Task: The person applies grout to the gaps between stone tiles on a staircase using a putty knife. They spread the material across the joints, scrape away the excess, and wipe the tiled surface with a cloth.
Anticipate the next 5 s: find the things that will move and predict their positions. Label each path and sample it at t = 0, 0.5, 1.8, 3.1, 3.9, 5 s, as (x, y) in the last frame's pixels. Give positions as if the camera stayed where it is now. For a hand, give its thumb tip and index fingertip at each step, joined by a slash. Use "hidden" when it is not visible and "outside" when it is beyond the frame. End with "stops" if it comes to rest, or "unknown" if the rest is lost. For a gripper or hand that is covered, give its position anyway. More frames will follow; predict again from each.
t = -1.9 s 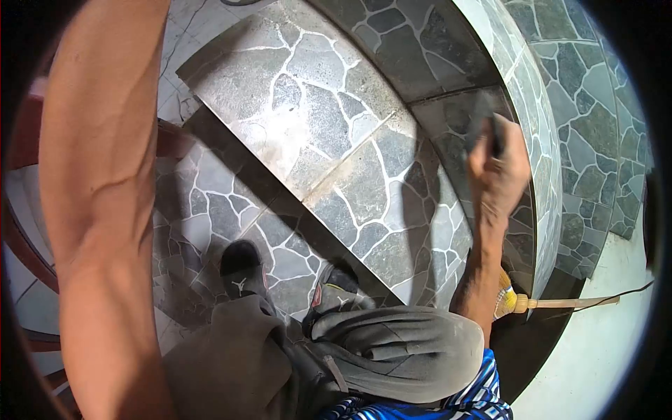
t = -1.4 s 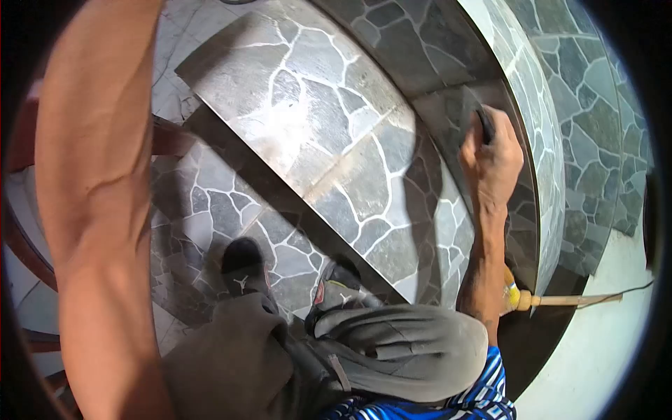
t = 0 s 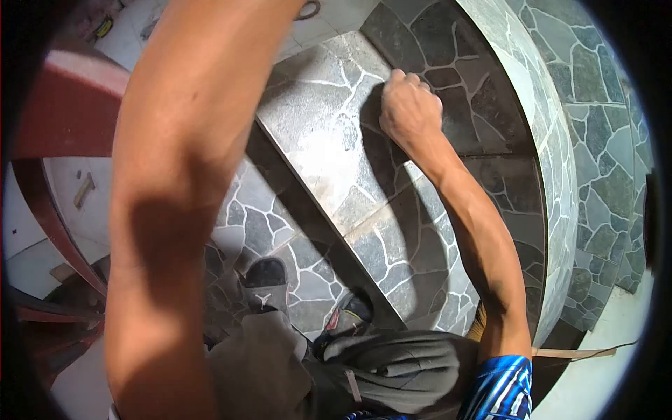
flat metal putty knife: (418, 82) (434, 98) (401, 94) (374, 57) (367, 45) (422, 108)
small dark reddish pad: hidden (416, 168) (557, 161) stops
left hand: outside (442, 124)/(438, 132) (402, 74)/(401, 79) (377, 38)/(373, 41) (367, 28)/(364, 33) (422, 88)/(419, 94)
right hand: (397, 101)/(401, 92) (434, 140)/(443, 126) (563, 149)/(559, 143) (563, 150)/(560, 143) (562, 149)/(559, 142) (559, 144)/(557, 137)

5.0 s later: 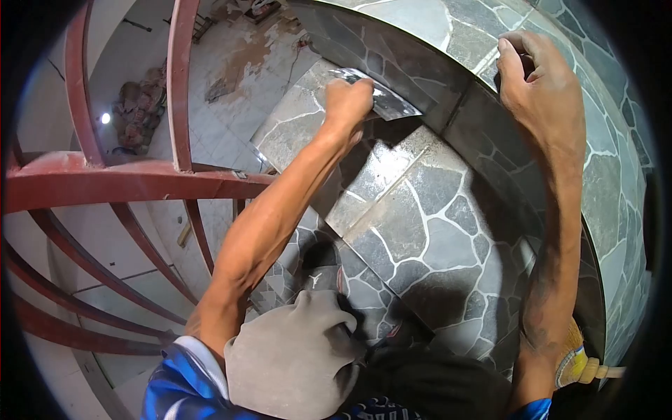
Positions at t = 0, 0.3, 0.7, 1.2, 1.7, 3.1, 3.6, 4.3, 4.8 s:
flat metal putty knife: (382, 100) (400, 110) (404, 106) (395, 71) (384, 114) (418, 96) (404, 78) (305, 42) (440, 84)
left hand: (368, 83)/(373, 88) (385, 97)/(389, 103) (388, 84)/(395, 91) (382, 57)/(391, 65) (385, 120)/(387, 114) (416, 94)/(418, 92) (420, 89)/(423, 84) (309, 32)/(308, 37) (433, 108)/(417, 52)
right hand: (504, 43)/(506, 39) (504, 43)/(508, 40) (508, 44)/(509, 41) (510, 48)/(512, 49) (517, 50)/(515, 53) (513, 48)/(512, 50) stops

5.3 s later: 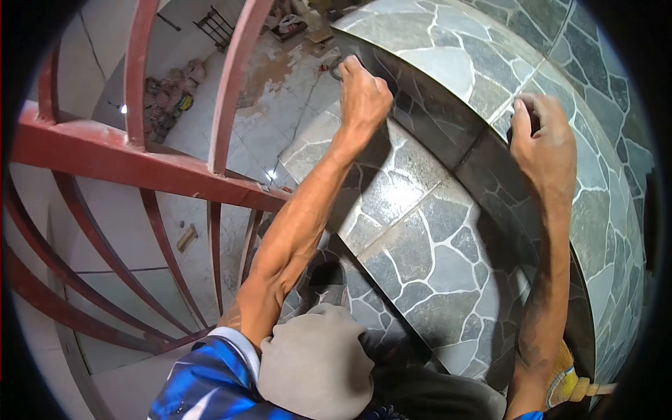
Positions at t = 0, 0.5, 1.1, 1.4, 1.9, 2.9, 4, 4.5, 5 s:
flat metal putty knife: (380, 76) (359, 62) (353, 53) (351, 52) (348, 47) (419, 226) (406, 180) (419, 212) (438, 219)
small dark reddish pad: (531, 124) (532, 123) (530, 122) (531, 123) (532, 123) (533, 120) (535, 122) (413, 246) (395, 226)
left hand: (391, 93)/(380, 72) (366, 75)/(345, 41) (357, 71)/(332, 40) (358, 72)/(331, 40) (357, 67)/(334, 41) (454, 231)/(456, 221) (416, 189)/(420, 179) (421, 230)/(424, 220) (423, 236)/(436, 212)
right hand: (521, 105)/(522, 103) (520, 104)/(522, 101) (519, 104)/(520, 100) (519, 106)/(521, 102) (519, 106)/(519, 101) (519, 102)/(523, 96) (529, 110)/(526, 105) (418, 258)/(428, 233) (450, 238)/(451, 226)

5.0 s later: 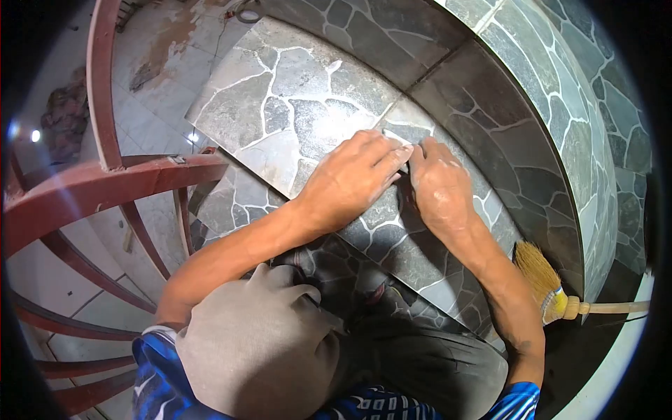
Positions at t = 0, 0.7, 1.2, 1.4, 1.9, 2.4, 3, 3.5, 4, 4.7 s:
flat metal putty knife: (403, 150) (396, 136) (398, 115) (399, 115) (400, 123) (420, 116) (407, 120) (351, 176) (359, 175) (396, 209)
small dark reddish pad: (352, 168) (311, 139) (315, 137) (315, 135) (318, 131) (320, 132) (323, 135) (298, 121) (279, 116) (224, 176)
left hand: (390, 175)/(404, 142) (325, 130)/(333, 112) (327, 129)/(337, 113) unknown
right hand: (419, 170)/(418, 155) (403, 141)/(404, 134) (405, 133)/(406, 132) (404, 141)/(405, 134) (410, 139)/(409, 132) (432, 132)/(435, 132) (418, 135)/(421, 135) (362, 185)/(372, 178) (356, 210)/(364, 200) (383, 228)/(374, 214)

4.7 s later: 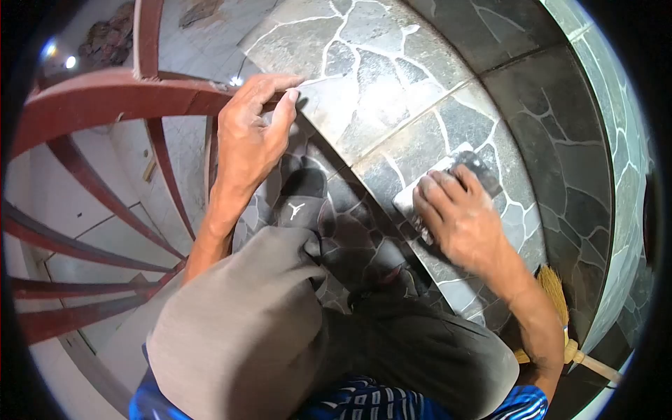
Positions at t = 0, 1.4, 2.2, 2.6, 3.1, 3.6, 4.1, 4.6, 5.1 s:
flat metal putty knife: (446, 189) (414, 160) (410, 164) (357, 97) (360, 109) (362, 127) (365, 119) (402, 152) (432, 183)
small dark reddish pad: (271, 105) (278, 121) (268, 113) (259, 116) (252, 115) (255, 115) (257, 111) (256, 112) (257, 104)
left hand: (294, 96)/(302, 81) (296, 111)/(303, 99) (289, 101)/(296, 86) (279, 102)/(285, 88) (270, 104)/(275, 89) (274, 104)/(280, 89) (274, 97)/(283, 83) (276, 99)/(281, 85) (278, 92)/(285, 78)
right hand: (428, 206)/(422, 188) (400, 185)/(402, 182) (385, 181)/(387, 178) (370, 85)/(365, 83) (371, 95)/(366, 94) (354, 105)/(357, 106) (342, 116)/(347, 117) (373, 155)/(376, 152) (398, 203)/(397, 196)

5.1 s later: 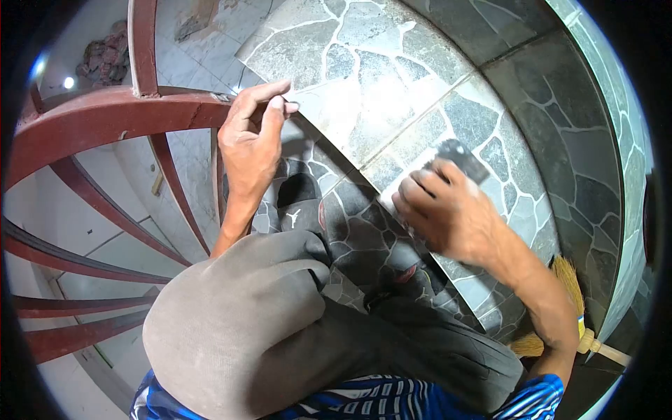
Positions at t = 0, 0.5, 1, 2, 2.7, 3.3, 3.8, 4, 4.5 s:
flat metal putty knife: (441, 181) (417, 160) (365, 109) (346, 101) (388, 83) (304, 6) (333, 2) outside (435, 17)
small dark reddish pad: (259, 113) (271, 119) (242, 114) (242, 110) (232, 97) (225, 87) (245, 62) (231, 67) (259, 47)
left hand: (280, 99)/(286, 85) (287, 103)/(295, 89) (255, 99)/(260, 85) (255, 94)/(261, 80) (227, 90)/(221, 69) (236, 75)/(231, 53) (257, 55)/(257, 31) (242, 56)/(242, 35) (274, 44)/(275, 19)
right hand: (409, 203)/(407, 196) (398, 187)/(386, 173) (355, 155)/(346, 142) (336, 141)/(335, 134) (367, 114)/(367, 104) (297, 36)/(295, 28) (319, 20)/(312, 14) (284, 20)/(283, 14) (440, 23)/(443, 22)

